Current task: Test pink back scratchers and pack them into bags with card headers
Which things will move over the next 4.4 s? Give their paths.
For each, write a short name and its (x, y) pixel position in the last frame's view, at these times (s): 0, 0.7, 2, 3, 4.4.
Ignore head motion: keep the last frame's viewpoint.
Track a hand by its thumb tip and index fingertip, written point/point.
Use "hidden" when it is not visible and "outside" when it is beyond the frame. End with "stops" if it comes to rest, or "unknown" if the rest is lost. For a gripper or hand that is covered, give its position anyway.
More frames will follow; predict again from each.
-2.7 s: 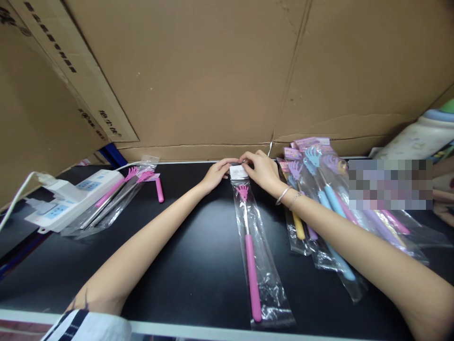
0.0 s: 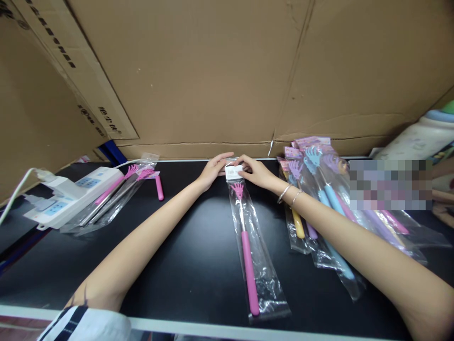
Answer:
left hand: (229, 159)/(233, 154) (228, 160)/(234, 157) (234, 167)/(238, 161) (233, 168)/(235, 161) (234, 167)/(235, 166)

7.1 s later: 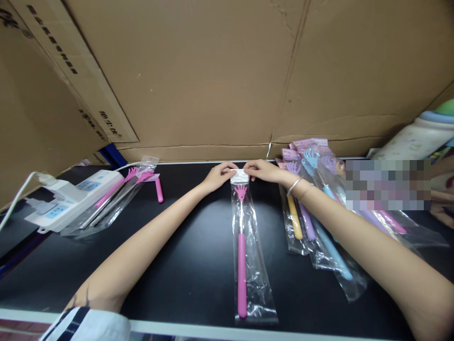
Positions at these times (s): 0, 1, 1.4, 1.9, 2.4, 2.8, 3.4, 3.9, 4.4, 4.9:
pink back scratcher in clear bag with card header: (242, 239) (241, 239) (241, 238) (241, 239) (242, 235) (242, 234) (251, 225) (257, 222) (253, 203) (241, 212)
left hand: (237, 172)/(237, 171) (237, 173)/(235, 173) (237, 173)/(235, 173) (237, 171)/(237, 170) (238, 175)/(238, 170) (233, 161)/(239, 171) (239, 164)/(247, 171) (256, 177)/(256, 181) (245, 165)/(243, 167) (240, 176)/(233, 179)
right hand: (243, 172)/(244, 175) (245, 173)/(243, 176) (245, 174)/(243, 176) (245, 172)/(242, 173) (247, 172)/(243, 171) (247, 173)/(243, 171) (252, 159)/(248, 160) (255, 159)/(252, 157) (253, 157)/(251, 157) (237, 178)/(243, 182)

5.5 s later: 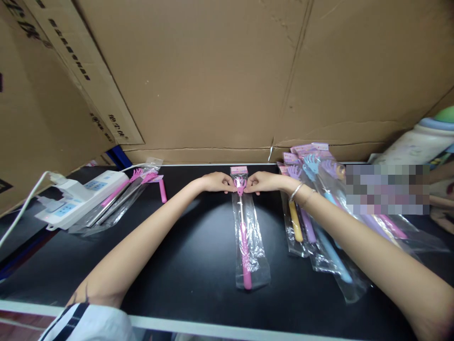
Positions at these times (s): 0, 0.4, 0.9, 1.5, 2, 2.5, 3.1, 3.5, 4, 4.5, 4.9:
pink back scratcher in clear bag with card header: (244, 225) (245, 228) (246, 228) (245, 229) (243, 228) (246, 216) (247, 217) (240, 222) (241, 226) stops
left hand: (241, 192)/(231, 193) (240, 194)/(233, 193) (240, 194)/(232, 194) (240, 192)/(231, 193) (236, 191)/(233, 192) (235, 186)/(235, 185) (233, 171)/(234, 183) (239, 184)/(234, 188) (239, 188)/(230, 192) stops
right hand: (241, 193)/(251, 194) (242, 195)/(254, 194) (242, 195)/(254, 193) (240, 194)/(252, 194) (244, 190)/(253, 189) (241, 175)/(243, 171) (241, 186)/(240, 176) (240, 187)/(243, 183) (243, 185)/(254, 188) stops

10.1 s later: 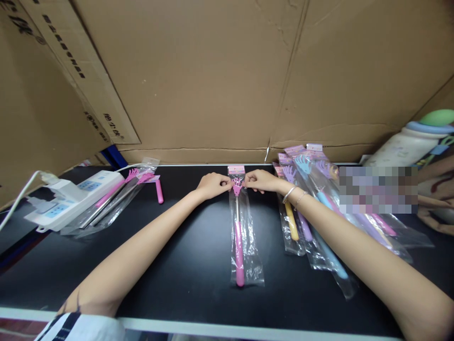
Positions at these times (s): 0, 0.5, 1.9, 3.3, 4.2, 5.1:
pink back scratcher in clear bag with card header: (238, 224) (238, 224) (255, 207) (343, 205) stops
left hand: (234, 183)/(226, 191) (234, 183)/(226, 191) (236, 183)/(229, 193) (236, 187)/(227, 194) (235, 186)/(228, 193) (175, 183)/(169, 182)
right hand: (241, 186)/(247, 188) (241, 186)/(248, 188) (255, 160)/(259, 165) (319, 147)/(326, 146) unknown

